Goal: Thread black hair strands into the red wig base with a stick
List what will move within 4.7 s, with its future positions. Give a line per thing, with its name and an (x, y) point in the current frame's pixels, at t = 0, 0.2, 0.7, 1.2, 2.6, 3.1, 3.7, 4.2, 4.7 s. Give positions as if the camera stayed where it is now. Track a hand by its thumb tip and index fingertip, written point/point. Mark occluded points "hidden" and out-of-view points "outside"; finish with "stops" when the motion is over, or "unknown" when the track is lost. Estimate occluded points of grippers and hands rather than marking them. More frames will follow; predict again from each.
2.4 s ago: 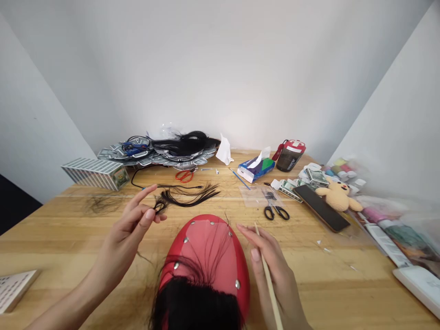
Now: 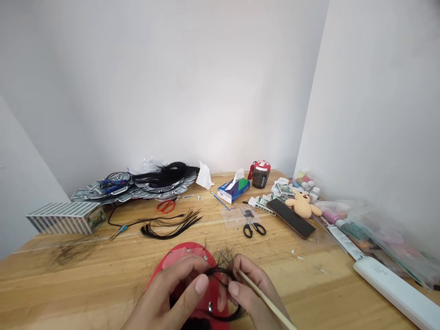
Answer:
long wooden hook stick: (274, 308) (272, 312) (307, 287) (310, 281) (234, 250) (243, 260) (267, 214) (179, 272) (223, 260)
thin bunch of black hair strands: (217, 271) (217, 275) (208, 268) (192, 258) hidden (171, 241) (123, 206) (147, 212) (166, 241)
left hand: (211, 278)/(217, 275) (214, 269)/(214, 293) (198, 267)/(194, 272) (183, 255)/(155, 279) unknown
right hand: (224, 281)/(233, 286) (224, 281)/(230, 289) (242, 250)/(244, 267) (254, 234)/(253, 247) (198, 209)/(196, 212) (180, 229)/(195, 249) (232, 191)/(233, 207) (158, 241)/(162, 257) (195, 224)/(192, 232)

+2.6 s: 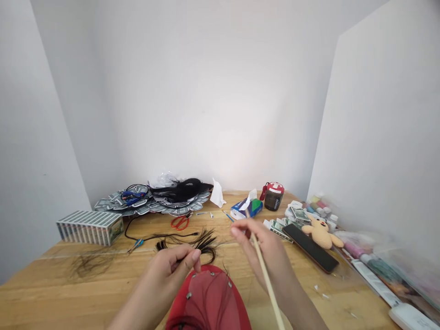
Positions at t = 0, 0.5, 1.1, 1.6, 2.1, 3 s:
long wooden hook stick: (267, 278) (282, 291) (294, 242) (215, 297) (255, 288) (282, 295)
thin bunch of black hair strands: hidden (205, 262) (160, 221) (179, 229) (199, 261) (206, 264)
right hand: (228, 231)/(224, 233) (216, 250)/(228, 273) (256, 214)/(257, 231) (195, 261)/(196, 278) (223, 246)/(221, 254) (219, 252)/(225, 274)

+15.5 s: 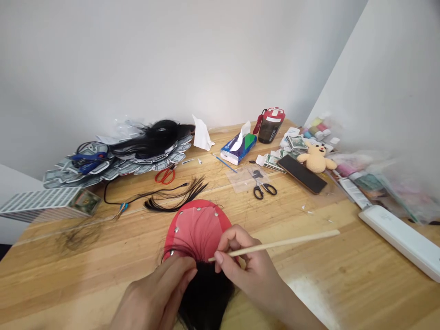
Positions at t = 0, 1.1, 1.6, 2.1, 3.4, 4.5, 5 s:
long wooden hook stick: (275, 245) (266, 237) (261, 232) (260, 231) (270, 243) (275, 250) (268, 243)
thin bunch of black hair strands: (195, 267) hidden (165, 283) (149, 292) (194, 275) stops
left hand: (189, 274)/(196, 276) (179, 267)/(200, 263) (168, 286)/(204, 272) (165, 300)/(205, 285) (194, 275)/(198, 285) (193, 271)/(199, 281) (194, 270)/(199, 280)
right hand: (212, 254)/(220, 254) (214, 248)/(221, 250) (216, 239)/(222, 245) (216, 240)/(222, 244) (217, 250)/(224, 258) (217, 254)/(225, 261) (219, 251)/(228, 256)

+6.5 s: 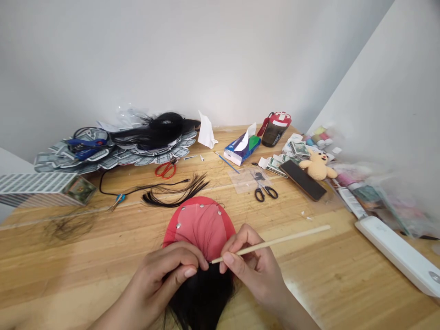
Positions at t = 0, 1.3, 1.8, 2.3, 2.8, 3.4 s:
long wooden hook stick: (272, 243) (277, 251) (280, 255) (278, 252) (272, 247) (269, 239)
thin bunch of black hair strands: (192, 269) (176, 260) (176, 260) (184, 257) stops
left hand: (196, 263)/(198, 278) (191, 258)/(196, 275) (190, 258)/(196, 274) (191, 252)/(192, 267) (199, 251)/(196, 261) (195, 249)/(196, 267)
right hand: (223, 250)/(231, 256) (220, 255)/(226, 262) (221, 254)/(224, 262) (222, 253)/(226, 259) stops

